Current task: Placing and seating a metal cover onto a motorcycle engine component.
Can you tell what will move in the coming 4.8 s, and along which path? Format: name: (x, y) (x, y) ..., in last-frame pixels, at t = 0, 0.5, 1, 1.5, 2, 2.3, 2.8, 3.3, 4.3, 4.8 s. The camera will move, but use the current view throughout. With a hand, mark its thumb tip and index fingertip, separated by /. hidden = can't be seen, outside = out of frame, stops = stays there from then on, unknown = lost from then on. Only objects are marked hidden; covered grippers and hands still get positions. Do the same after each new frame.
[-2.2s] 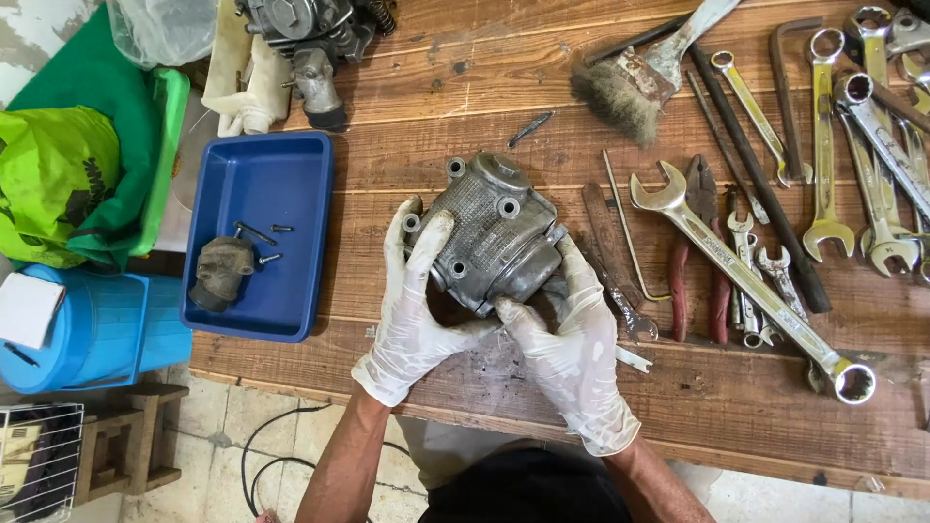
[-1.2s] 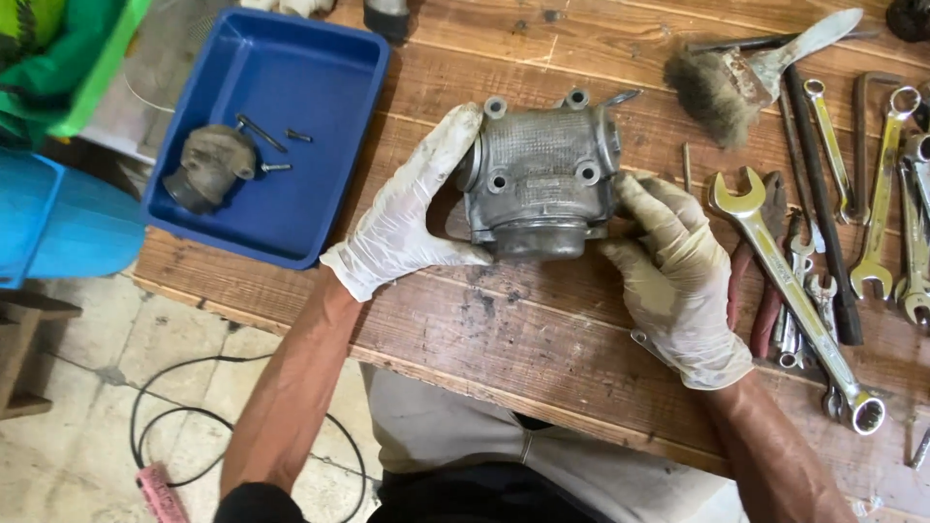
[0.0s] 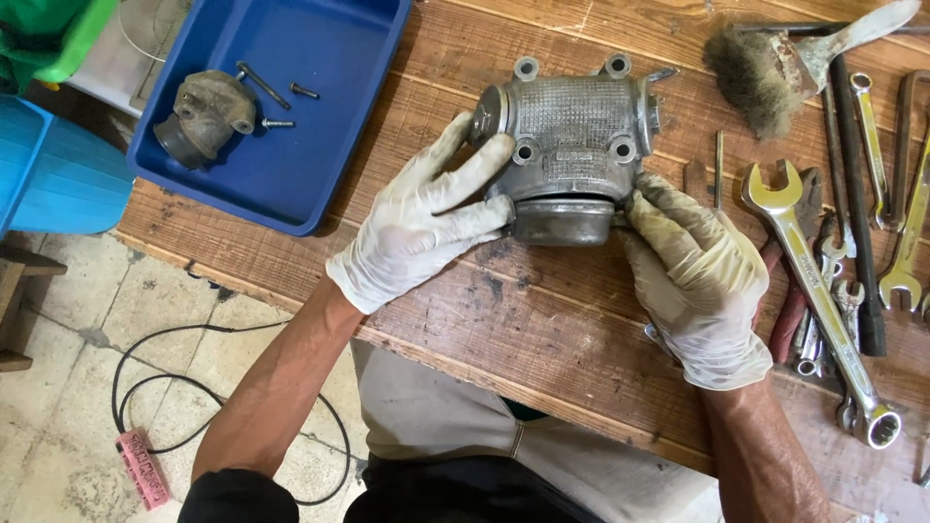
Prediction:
round metal cover: (562, 222) (557, 243) (561, 264) (521, 281) (515, 281) (504, 278) (505, 288) (593, 344) (478, 300) (481, 280)
left hand: (502, 219)/(511, 200) (491, 249)/(509, 210) (540, 326)/(493, 246) (459, 280)/(518, 217) (452, 274)/(511, 208) (449, 289)/(491, 194) (443, 308)/(480, 217) (567, 406)/(538, 297) (450, 347)/(436, 299) (407, 300)/(411, 240)
right hand: (624, 223)/(635, 207) (610, 235)/(616, 223) (631, 299)/(634, 279) (654, 324)/(672, 267) (541, 330)/(582, 282) (534, 325)/(569, 280) (522, 334)/(584, 266) (601, 367)/(610, 259) (500, 329)/(537, 206) (555, 298)/(546, 263)

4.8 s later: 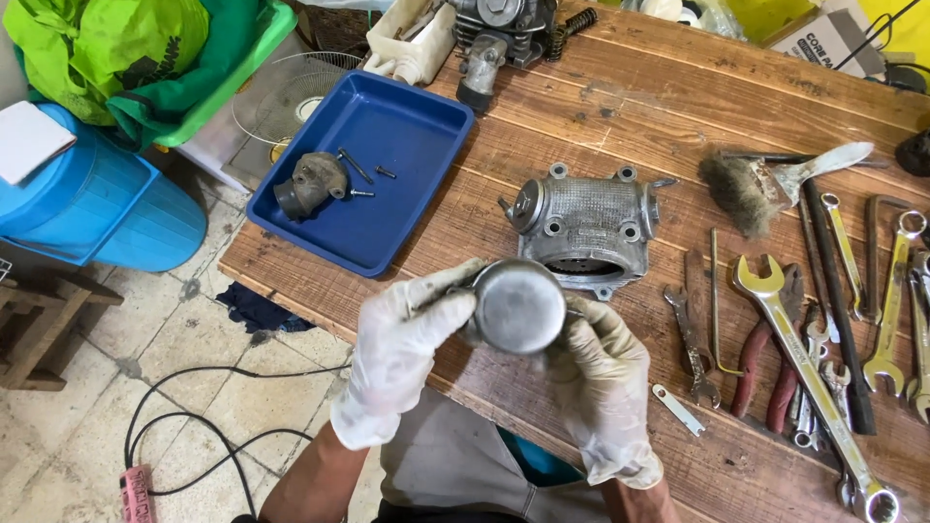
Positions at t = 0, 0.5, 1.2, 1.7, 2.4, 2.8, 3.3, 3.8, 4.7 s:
round metal cover: (517, 307) (528, 311) (533, 316) (577, 310) (585, 301) (589, 296) (587, 293) (587, 287) (582, 286)
left hand: (466, 308)/(471, 270) (482, 298)/(492, 283) (490, 292)/(504, 302) (537, 348)/(535, 274) (536, 319)/(537, 269) (535, 303)/(529, 275) (518, 293)/(516, 272) (519, 284)/(515, 266) (524, 281)/(519, 264)
right hand: (573, 329)/(567, 304) (585, 317)/(579, 332) (590, 327)/(590, 333) (623, 327)/(618, 310) (637, 314)/(639, 292) (644, 300)/(649, 288) (647, 301)/(644, 288) (644, 295)/(648, 284) (636, 294)/(642, 283)

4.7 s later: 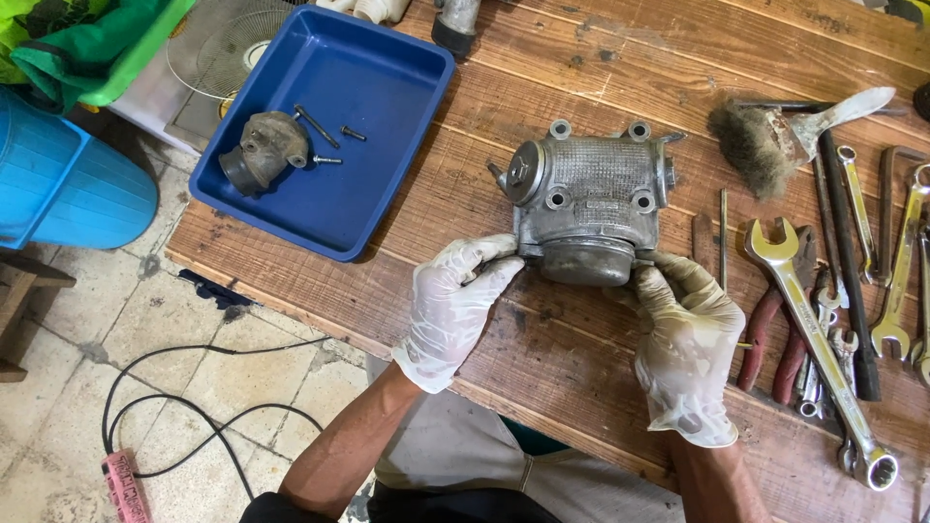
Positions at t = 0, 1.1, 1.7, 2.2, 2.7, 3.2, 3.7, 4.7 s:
round metal cover: (586, 263) (586, 261) (586, 260) (585, 272) (580, 307) (581, 306) (581, 305) (590, 261)
left hand: (521, 262)/(515, 242) (524, 259)/(516, 238) (515, 260)/(513, 237) (521, 276)/(519, 254) (517, 313)/(518, 290) (516, 313)/(518, 286) (518, 312)/(519, 288) (522, 268)/(516, 246)
right hand: (644, 268)/(649, 256) (649, 259)/(664, 261) (647, 258)/(661, 258) (648, 273)/(664, 263) (638, 310)/(651, 298) (637, 312)/(646, 297) (637, 310)/(648, 296) (651, 267)/(667, 250)

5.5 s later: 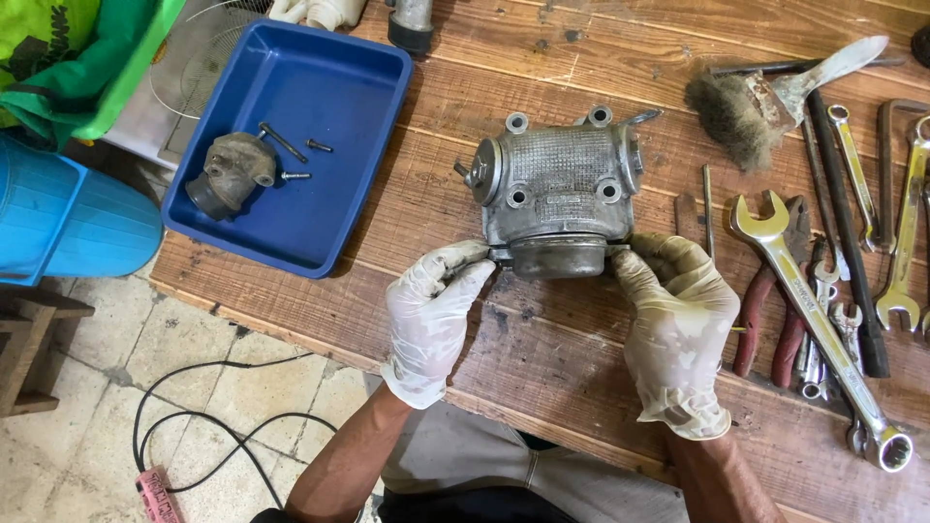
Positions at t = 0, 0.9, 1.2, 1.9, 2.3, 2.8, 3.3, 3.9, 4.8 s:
left hand: (492, 271)/(484, 250) (492, 265)/(479, 202) (511, 262)/(499, 163) (474, 226)/(511, 181) (502, 250)/(513, 189) (507, 240)/(456, 159) (510, 262)/(478, 154) (524, 279)/(474, 136) (506, 248)/(496, 254)
right hand: (618, 256)/(636, 239) (621, 255)/(639, 219) (620, 255)/(634, 217) (614, 264)/(637, 239) (613, 253)/(632, 241) (628, 246)/(636, 235) (575, 304)/(640, 206) (576, 265)/(630, 204) (562, 283)/(631, 206)

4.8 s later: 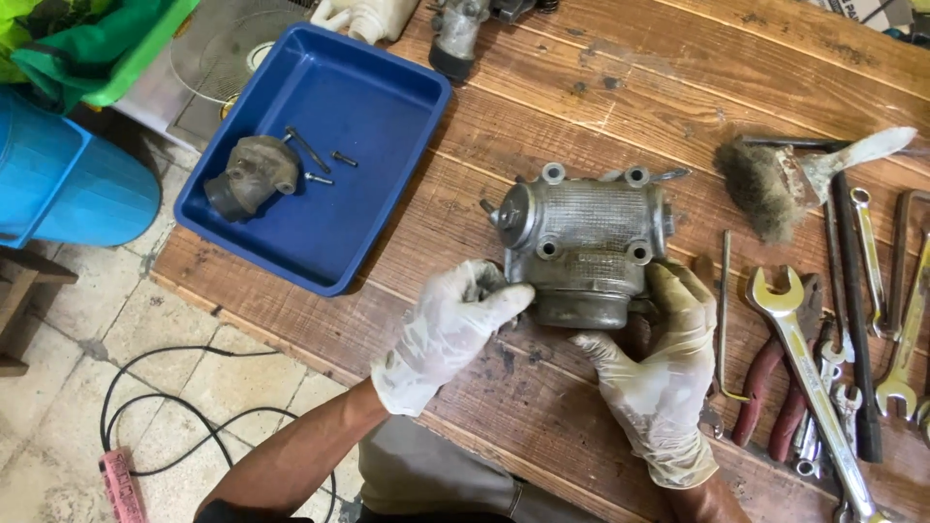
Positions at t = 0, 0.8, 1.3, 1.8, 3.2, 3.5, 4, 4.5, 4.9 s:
grey metal cylinder head: (589, 235) (585, 231) (582, 234) (609, 232) (608, 224) (613, 239) (603, 253) (610, 248) (618, 247)
round metal cover: (580, 308) (581, 308) (578, 307) (598, 305) (633, 302) (640, 308) (644, 318) (656, 312) (659, 310)
rusty flat ring wrench: (703, 276) (703, 276) (703, 276) (703, 276) (703, 276) (703, 276) (712, 294) (682, 343) outside
small dark steel combination wrench: hidden hidden (712, 357) (701, 356) (831, 441) (843, 435) (862, 424) stops
left hand: (525, 294)/(513, 298) (516, 283)/(506, 297) (510, 292)/(508, 309) (578, 353)/(637, 189) (629, 349)/(638, 177) (647, 355)/(626, 182) (610, 384)/(613, 199) (664, 382)/(690, 198) (666, 349)/(691, 202)
right hand: (577, 338)/(656, 272) (584, 323)/(659, 268) (720, 352)/(766, 282) (684, 392)/(727, 358) (886, 443)/(797, 398) (747, 402)/(777, 344) (664, 346)/(713, 320) (684, 348)/(713, 313) (918, 374)/outside

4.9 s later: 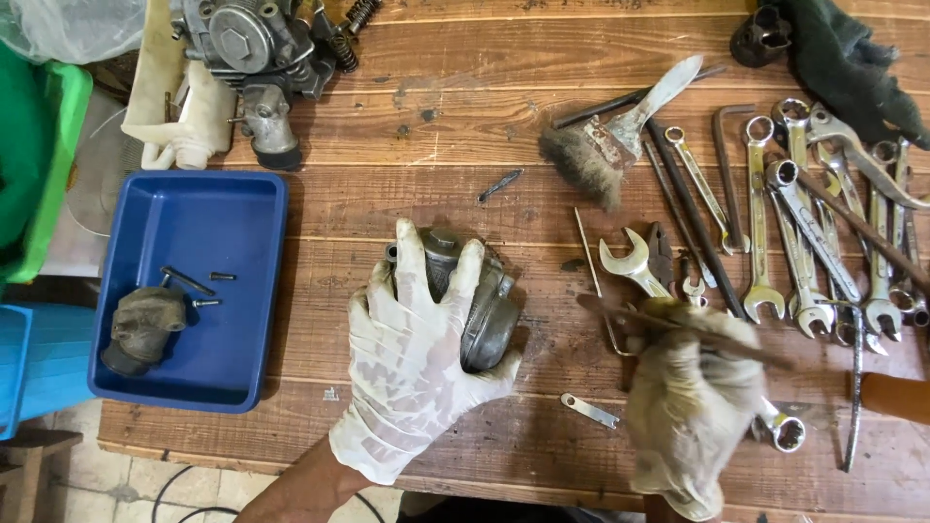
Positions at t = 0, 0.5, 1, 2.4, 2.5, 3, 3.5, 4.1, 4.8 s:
grey metal cylinder head: (440, 293) (440, 294) (435, 295) (433, 311) (434, 309) (439, 299) (445, 302) (425, 312) (355, 325)
round metal cover: (493, 334) (492, 331) (487, 330) (483, 322) (485, 321) (486, 319) (491, 328) (435, 335) (352, 320)
rusty flat ring wrench: (686, 331) (649, 314) (583, 307) (551, 450) (569, 469) (627, 453) (605, 344) (647, 394) (469, 351)
left hand: (524, 356)/(473, 240) (513, 354)/(471, 239) (509, 350)/(464, 243) (513, 361)/(484, 270) (513, 362)/(485, 268) (513, 375)/(483, 249) (504, 368)/(474, 254) (442, 385)/(452, 265) (330, 335)/(402, 248)
right hand: (680, 329)/(698, 320) (632, 299)/(631, 309) (575, 306)/(590, 308) (556, 410)/(550, 410) (570, 421)/(557, 411) (620, 389)/(600, 384) (612, 304)/(602, 300) (616, 365)/(587, 344) (456, 330)/(446, 313)

